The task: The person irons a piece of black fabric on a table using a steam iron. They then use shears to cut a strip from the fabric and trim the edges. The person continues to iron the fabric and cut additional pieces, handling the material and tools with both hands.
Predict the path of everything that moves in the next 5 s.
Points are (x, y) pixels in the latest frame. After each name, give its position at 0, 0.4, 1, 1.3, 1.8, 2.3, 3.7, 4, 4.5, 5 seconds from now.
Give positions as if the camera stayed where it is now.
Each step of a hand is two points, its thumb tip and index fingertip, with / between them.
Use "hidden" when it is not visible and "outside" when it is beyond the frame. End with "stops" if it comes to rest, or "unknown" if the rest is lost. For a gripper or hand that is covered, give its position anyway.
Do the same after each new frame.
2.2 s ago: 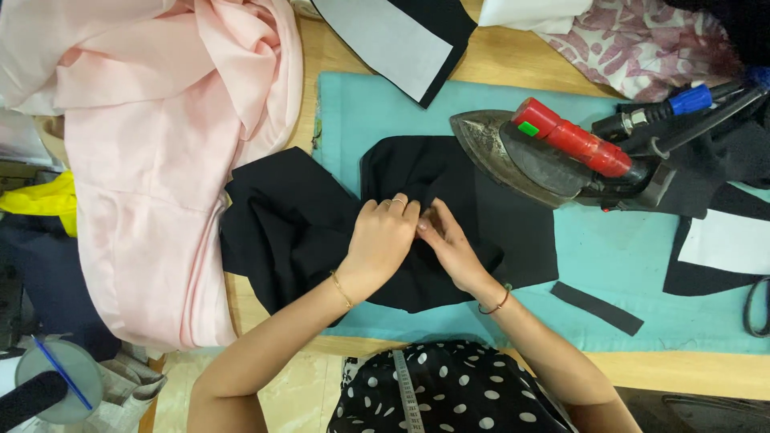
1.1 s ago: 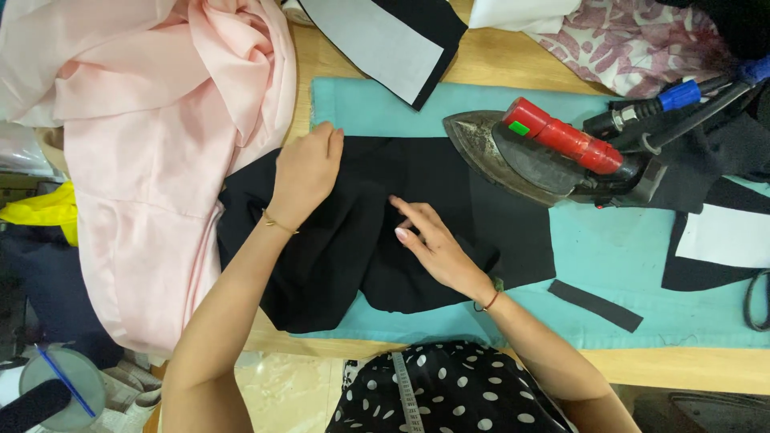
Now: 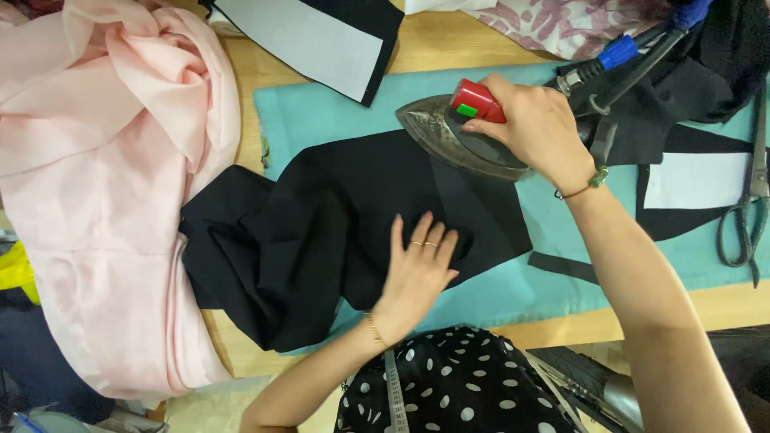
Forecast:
steam iron with red handle: (493, 135) (504, 161) (489, 185) (485, 199) (489, 178) (518, 154) stops
large black garment piece: (355, 235) (353, 192) stops
narrow black interfacing strip: hidden hidden (405, 213) (408, 190) (409, 188) (392, 177) (398, 122) (386, 124) stops
narrow black interfacing strip: (563, 267) (563, 267) hidden hidden hidden (574, 246) (600, 248) stops
left hand: (455, 274)/(450, 233) (445, 256)/(450, 245) (407, 220)/(411, 218) (407, 187)/(417, 166) (413, 184)/(425, 178) (390, 186)/(394, 158) (368, 127)/(371, 119) (360, 131)/(355, 116) (353, 126)/(345, 110) (355, 122)/(344, 110)
right hand: (462, 130)/(491, 99) (481, 157)/(508, 125) (477, 157)/(511, 154) (475, 179)/(504, 133) (473, 144)/(496, 112) (567, 254)/(585, 250) (432, 189)/(440, 137) (392, 175)/(399, 129) (387, 174)/(397, 129) (387, 188)/(391, 142)

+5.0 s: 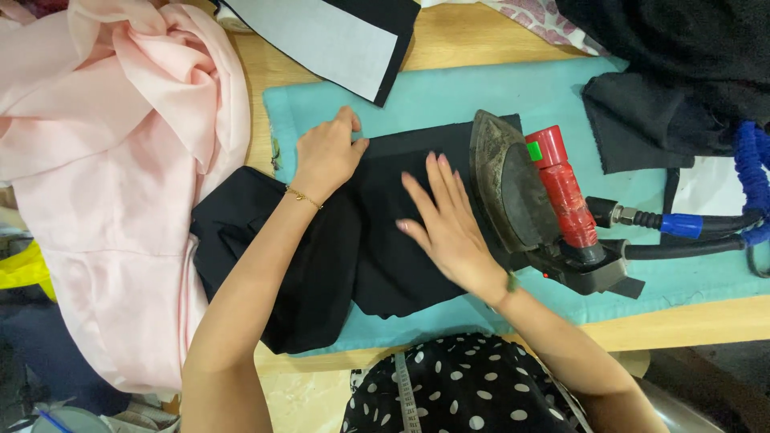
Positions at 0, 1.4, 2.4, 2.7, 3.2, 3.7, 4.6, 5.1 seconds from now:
large tailor's shears: (758, 257) (755, 216) (649, 404) (455, 341) (433, 305) (434, 296) (464, 300) (470, 305)
narrow black interfacing strip: (397, 144) (408, 171) (412, 157) (409, 158) (413, 154) (415, 148) (435, 178) (435, 178)
left hand: (365, 141)/(353, 128) (326, 137)/(326, 125) (372, 118)/(376, 117) (372, 122)/(376, 117) (379, 127)/(379, 120) (382, 141)/(378, 122) (417, 175)/(424, 153) (441, 203)/(447, 152)
right hand: (402, 223)/(407, 175) (724, 264)/(757, 248) (629, 403)/(616, 361) (486, 366)/(455, 313) (460, 307)/(430, 283) (461, 297)/(426, 285) (480, 309)/(448, 301) (486, 303)/(452, 295)

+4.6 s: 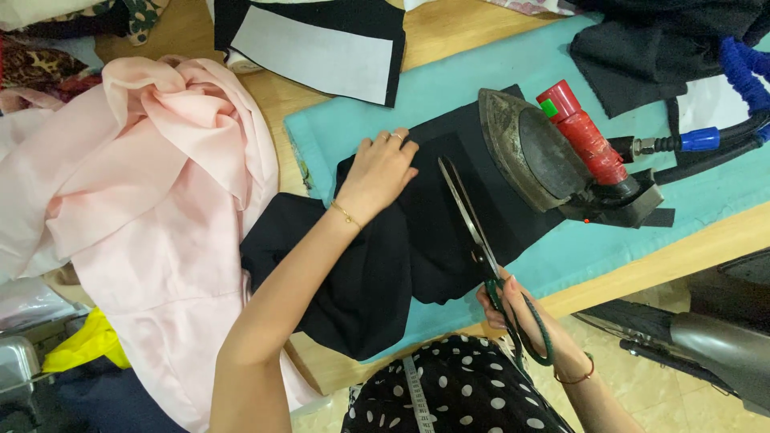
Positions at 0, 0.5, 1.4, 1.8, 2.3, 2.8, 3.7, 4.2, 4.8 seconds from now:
large tailor's shears: (490, 265) (497, 269) (522, 313) (510, 321) (536, 314) (535, 313) (560, 332) (583, 249) (507, 34)
left hand: (413, 172)/(414, 151) (443, 192)/(434, 144) (422, 304)/(386, 272) (468, 303)/(475, 289) (484, 297)/(488, 286) (570, 321)/(555, 287) (574, 304)/(586, 283) (592, 269)/(607, 252) (381, 313)/(372, 304)
right hand: (510, 277)/(478, 280) (513, 269)/(479, 273) (508, 345)/(493, 280) (495, 338)/(485, 285) (508, 328)/(492, 278) (520, 315)/(502, 302) (544, 316)/(514, 292) (573, 233)/(520, 197) (512, 69)/(497, 17)

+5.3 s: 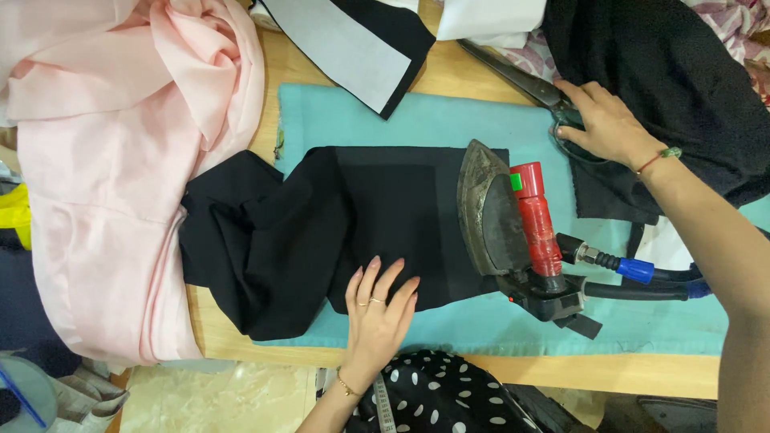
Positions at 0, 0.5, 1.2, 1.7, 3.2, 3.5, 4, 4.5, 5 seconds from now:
steam iron with red handle: (517, 226) (520, 220) (468, 194) (448, 181) (464, 184) (465, 184) (468, 182) stops
large tailor's shears: (547, 96) (577, 118) stops
left hand: (413, 296)/(413, 279) (366, 265)/(346, 246) (349, 255)/(342, 235) (349, 252)/(344, 238) (354, 250)/(344, 235) (357, 250)/(343, 236) (343, 225)/(335, 227) stops
right hand: (559, 134)/(557, 83) (527, 202)/(524, 181) (453, 183)/(450, 155) (411, 176)/(412, 139) (404, 176)/(412, 142) (404, 176)/(414, 140) (407, 173)/(415, 137) (403, 167)/(423, 144) (402, 167)/(420, 138)

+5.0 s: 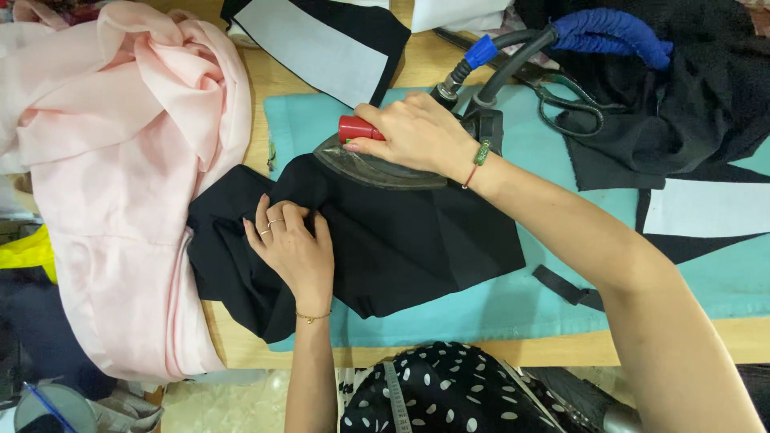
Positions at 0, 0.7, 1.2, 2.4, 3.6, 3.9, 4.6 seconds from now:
steam iron with red handle: (402, 149) (401, 149) (399, 147) (394, 140) (421, 135) (416, 135) (426, 142)
narrow black interfacing strip: (571, 291) (571, 291) (571, 291) (571, 291) (571, 291) (584, 278) (594, 282)
left hand: (316, 214)/(304, 214) (361, 230)/(339, 214) (414, 313)/(402, 296) (433, 320)/(429, 303) (419, 140)/(406, 99) (419, 125)/(405, 97) (427, 125)/(412, 101)
right hand: (347, 150)/(367, 122) (346, 154)/(369, 117) (374, 119)/(354, 92) (378, 129)/(360, 97) (441, 223)/(458, 174) (540, 269)/(564, 243) (581, 286)/(589, 271)

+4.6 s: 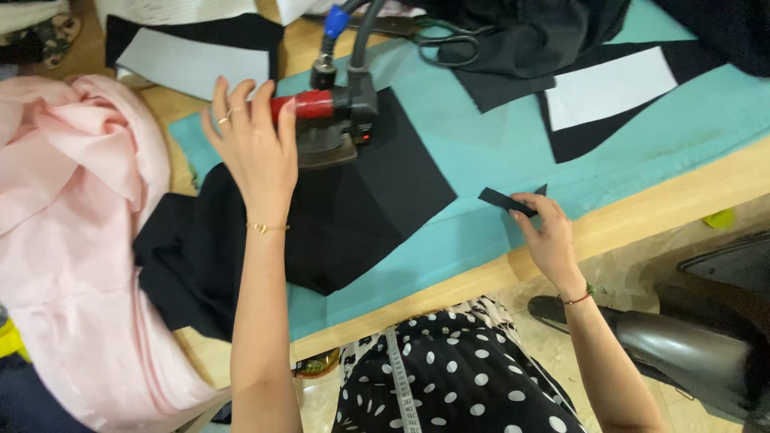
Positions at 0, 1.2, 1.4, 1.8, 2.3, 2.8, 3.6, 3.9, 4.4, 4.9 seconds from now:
steam iron with red handle: (307, 123) (282, 144) stops
narrow black interfacing strip: (513, 202) (762, 114) (762, 114) (762, 114) (762, 114) (762, 114) (762, 114) (762, 114) (762, 114) hidden
tapered black fabric piece with white interfacing: (609, 88) (592, 109) (610, 105) (601, 106) (601, 106) (609, 97) (541, 120) (534, 124) (534, 122) (555, 114)
crumpled heap of black fabric: (535, 36) (535, 36) (535, 36) outside outside outside stops
left hand: (295, 107)/(275, 90) (523, 162)/(505, 129) (513, 145)/(496, 114) (485, 105)/(468, 75) (481, 68)/(458, 36) (508, 95)/(491, 65) (469, 121)/(456, 122) (473, 133)/(444, 116) (465, 125)/(448, 138) (522, 166)/(506, 127)
right hand: (514, 213)/(515, 196) (630, 116)/(645, 86) (575, 109)/(575, 76) (515, 52)/(506, 22) (497, 15)/outside (577, 97)/(581, 59) (611, 117)/(625, 77) (603, 110)/(620, 73) (624, 88)/(632, 83) (720, 83)/(764, 47)

